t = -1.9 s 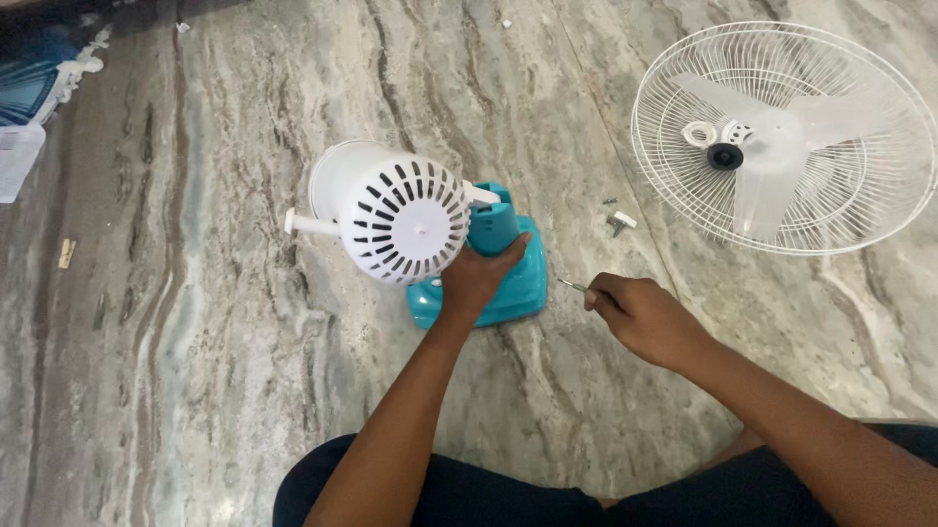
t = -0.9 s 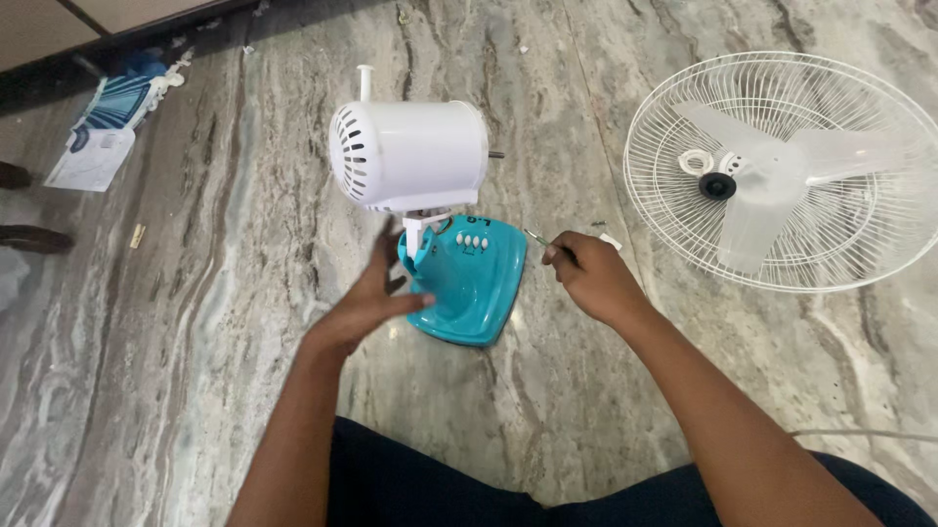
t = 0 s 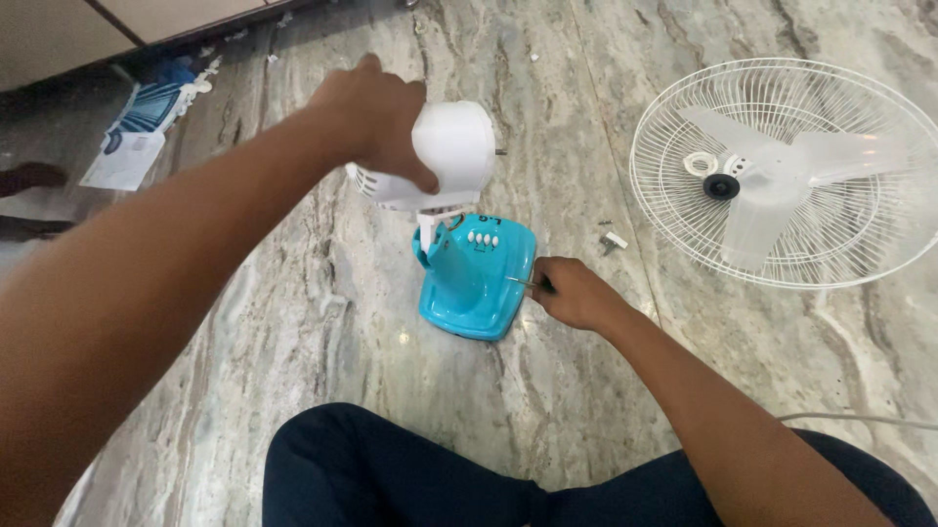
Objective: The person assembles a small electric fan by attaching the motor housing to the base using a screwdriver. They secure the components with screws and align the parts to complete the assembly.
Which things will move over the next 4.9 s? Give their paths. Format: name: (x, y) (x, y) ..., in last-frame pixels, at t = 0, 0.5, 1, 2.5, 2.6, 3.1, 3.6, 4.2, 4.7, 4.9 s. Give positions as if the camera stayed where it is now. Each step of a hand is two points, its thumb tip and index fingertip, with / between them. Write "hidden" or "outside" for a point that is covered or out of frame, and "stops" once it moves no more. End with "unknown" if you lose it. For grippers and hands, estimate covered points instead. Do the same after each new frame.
teal fan stand with white motor housing: (438, 252) (467, 315) (479, 297) (415, 320) (409, 313) (408, 270) (395, 237) (410, 228) (394, 251) (391, 253)
green-handled screwdriver: (533, 284) hidden hidden (434, 303) (427, 294) (425, 252) (396, 209) (402, 261) (413, 274) (411, 286)
left hand: (423, 195)/(404, 118) (434, 293)/(464, 186) (379, 306)/(351, 199) (261, 330)/(301, 321) (268, 329)/(288, 326) (392, 306)/(376, 261) (388, 280)/(367, 247) (393, 283)/(371, 251) (405, 294)/(395, 304) (386, 256)/(405, 263)
right hand: (527, 293)/(540, 289) (452, 354)/(454, 293) (465, 321)/(493, 290) (460, 349)/(461, 303) (460, 336)/(451, 292) (459, 280)/(443, 240) (423, 246)/(395, 199) (392, 269)/(394, 253) (405, 277)/(406, 270) (403, 287)/(405, 282)

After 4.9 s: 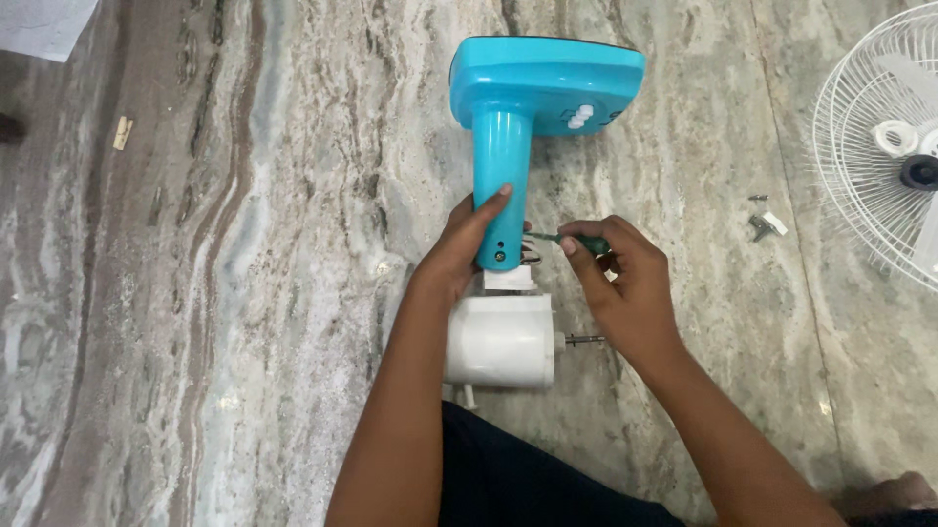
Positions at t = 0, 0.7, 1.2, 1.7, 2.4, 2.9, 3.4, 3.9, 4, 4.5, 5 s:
teal fan stand with white motor housing: (501, 183) (502, 185) (495, 179) (492, 186) (489, 186) (481, 174) (476, 187) stops
green-handled screwdriver: (575, 242) (539, 251) hidden hidden hidden (499, 205) (513, 244) (579, 196) (682, 171) (786, 223) (724, 188)
white wing-knob screw: (772, 224) (772, 224) (772, 224) (772, 224) (772, 224) (772, 224) (772, 224) (772, 224) (772, 224) (776, 224) (690, 176)
left hand: (506, 189)/(508, 197) (475, 182)/(505, 197) (471, 181)/(505, 201) (469, 179)/(505, 203) (465, 179)/(505, 204) (458, 177)/(496, 193) stops
right hand: (564, 242)/(561, 234) (528, 260)/(525, 248) (530, 245)/(523, 242) (520, 289)/(507, 258) (488, 259)/(485, 244) (478, 214)/(484, 209) (489, 248)/(493, 234) (567, 200)/(556, 197) (660, 173)/(653, 166) (760, 240)/(783, 217) (688, 189)/(686, 169)

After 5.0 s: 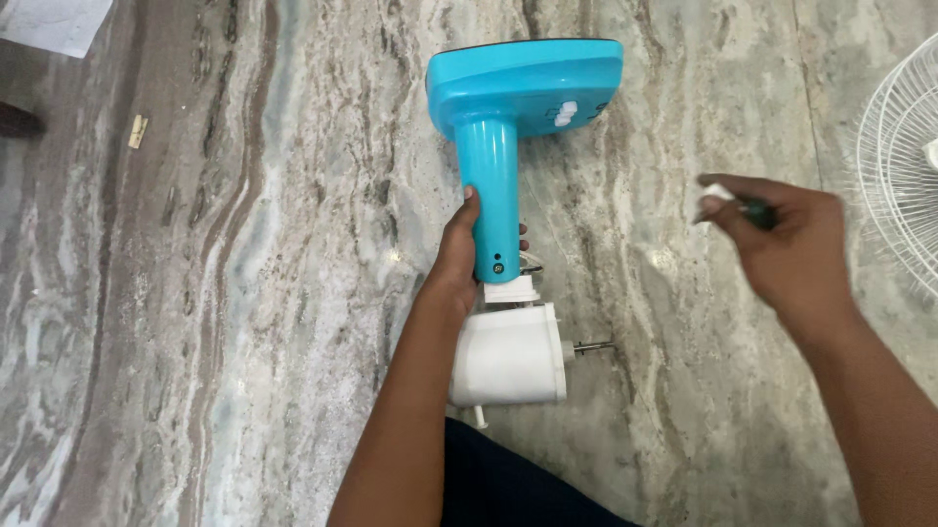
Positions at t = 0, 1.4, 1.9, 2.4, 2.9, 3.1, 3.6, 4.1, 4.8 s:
green-handled screwdriver: (750, 212) hidden hidden hidden (538, 272) (542, 278) (537, 261) (547, 267) (547, 276)
white wing-knob screw: (714, 198) (502, 267) (495, 259) (507, 260) stops
left hand: (469, 186)/(506, 208) (474, 187)/(520, 208) (473, 194)/(515, 213) (474, 190)/(512, 209) (474, 187)/(518, 207) (474, 190)/(515, 208) (486, 235)/(470, 229) (507, 276)/(492, 244) (494, 267)/(483, 219)
right hand: (711, 211)/(710, 189) (512, 270)/(508, 266) (504, 271)/(502, 253) (509, 267)/(520, 246) (522, 288)/(527, 264) (520, 296)/(523, 275) (511, 277)/(537, 269) (544, 279)/(522, 256) (547, 285)/(524, 272)

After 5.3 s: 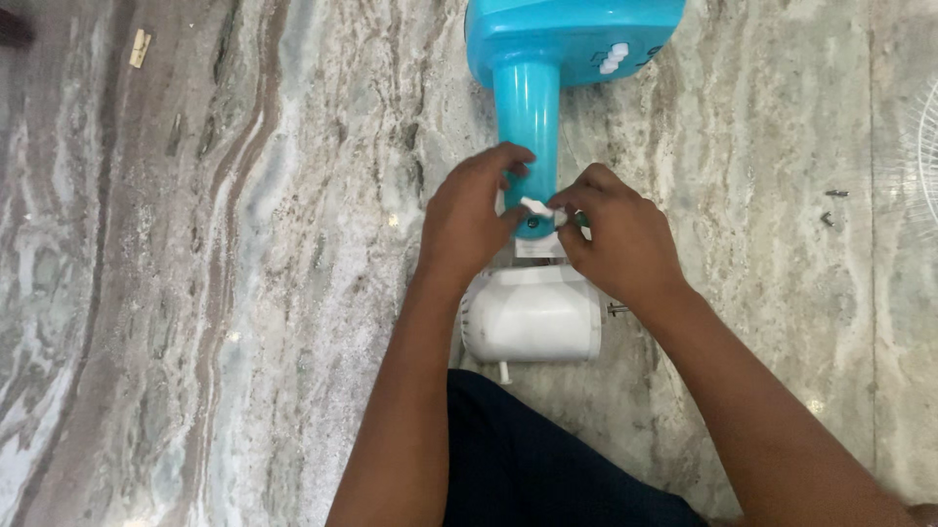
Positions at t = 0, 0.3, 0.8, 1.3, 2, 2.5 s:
left hand: (530, 212)/(530, 154) (544, 230)/(535, 162) (551, 230)/(541, 157) (522, 210)/(523, 142) (548, 236)/(536, 155) (519, 208)/(537, 149)
right hand: (568, 228)/(551, 215) (580, 232)/(552, 197) (567, 228)/(546, 185) (556, 237)/(550, 219) (567, 216)/(552, 188) (534, 224)/(550, 218)

